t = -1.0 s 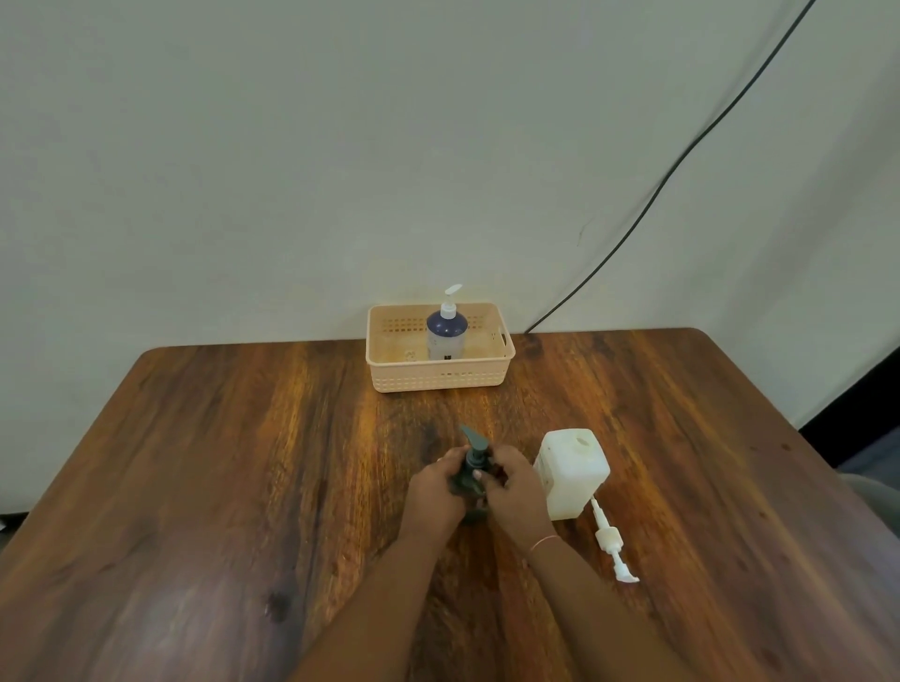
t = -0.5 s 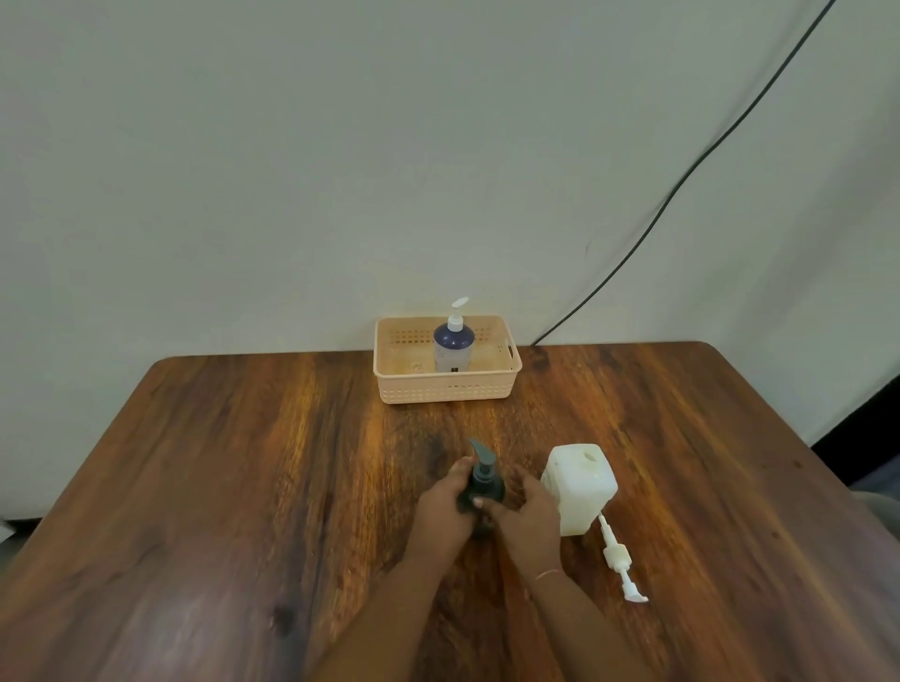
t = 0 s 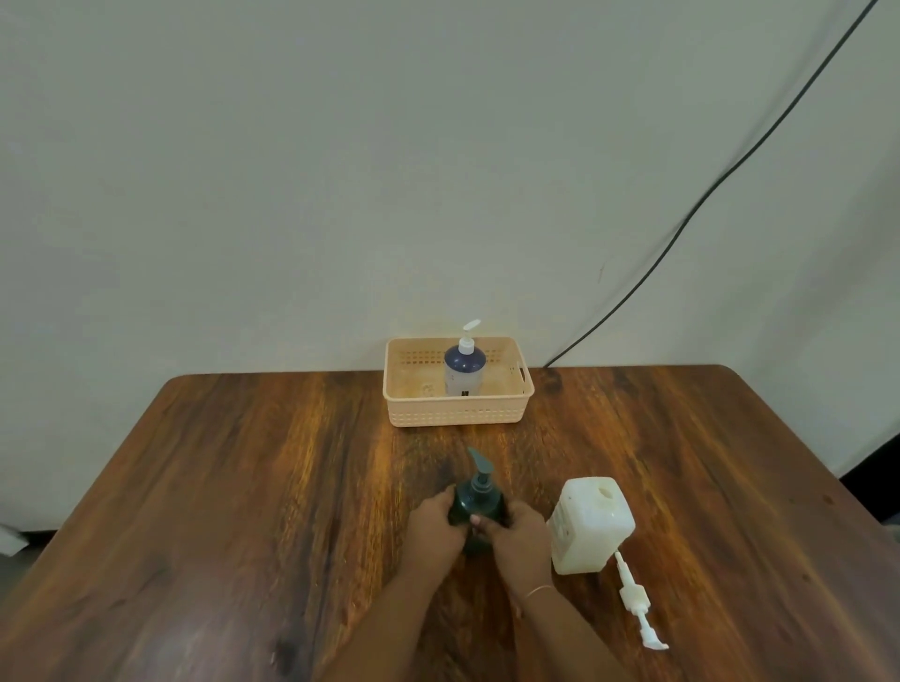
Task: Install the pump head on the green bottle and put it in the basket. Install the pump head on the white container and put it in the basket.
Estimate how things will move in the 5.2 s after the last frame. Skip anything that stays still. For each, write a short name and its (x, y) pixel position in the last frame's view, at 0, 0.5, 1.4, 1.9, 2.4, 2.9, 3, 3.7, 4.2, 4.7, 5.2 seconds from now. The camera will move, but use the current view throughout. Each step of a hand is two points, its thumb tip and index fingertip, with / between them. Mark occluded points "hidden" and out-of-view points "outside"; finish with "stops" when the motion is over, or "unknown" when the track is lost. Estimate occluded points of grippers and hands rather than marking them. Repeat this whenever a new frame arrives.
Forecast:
green pump bottle: (478, 512) (432, 374) (419, 369) stops
white pump head with tube: (634, 599) (634, 599) (634, 599) (634, 599) (634, 599) (637, 596) (637, 595) (640, 590) (711, 535) (735, 517) (657, 504)
left hand: (472, 517)/(475, 492) (425, 386)/(427, 365) (413, 377)/(414, 362) (413, 381)/(415, 368) (410, 389)/(414, 371) (545, 502)/(517, 457) (567, 520)/(535, 458) (600, 533)/(563, 468) (592, 532)/(558, 470) (594, 532)/(559, 469) (593, 532)/(566, 469)
right hand: (473, 516)/(482, 502) (428, 374)/(435, 369) (415, 368)/(422, 360) (417, 374)/(422, 369) (426, 383)/(429, 374) (541, 479)/(563, 435) (578, 483)/(598, 436) (630, 581)/(629, 574) (700, 547)/(703, 553) (712, 524)/(744, 534) (602, 498)/(602, 469)

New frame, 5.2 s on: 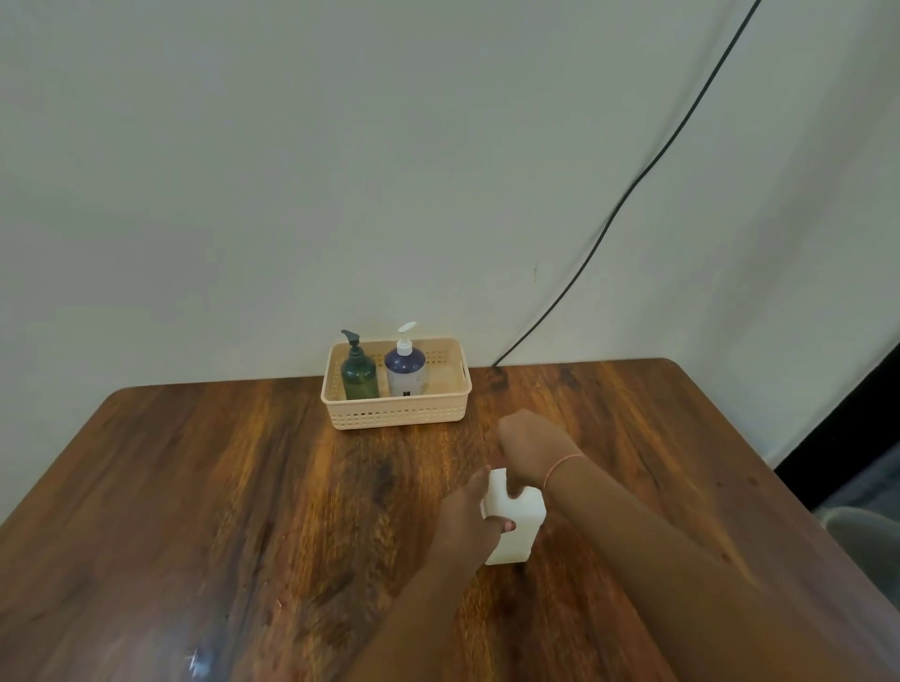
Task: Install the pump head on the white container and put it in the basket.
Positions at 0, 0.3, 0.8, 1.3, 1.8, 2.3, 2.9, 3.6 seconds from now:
white square container: (515, 519) (515, 521) (515, 518) (510, 518) (515, 514) (511, 516) (511, 503) (506, 381)
white pump head with tube: (542, 487) (518, 484) (517, 465) (517, 464) (520, 467) (519, 467) (515, 460) (511, 348)
left hand: (509, 522)/(488, 462) (509, 523)/(489, 465) (509, 520)/(493, 463) (504, 516)/(490, 460) (502, 514)/(483, 459) (499, 521)/(487, 465) (503, 504)/(493, 475) (505, 388)/(497, 366)
right hand: (511, 487)/(512, 459) (477, 464)/(522, 476) (505, 500)/(519, 474) (494, 495)/(516, 472) (505, 529)/(541, 482) (505, 490)/(518, 463) (503, 512)/(516, 487) (500, 390)/(509, 373)

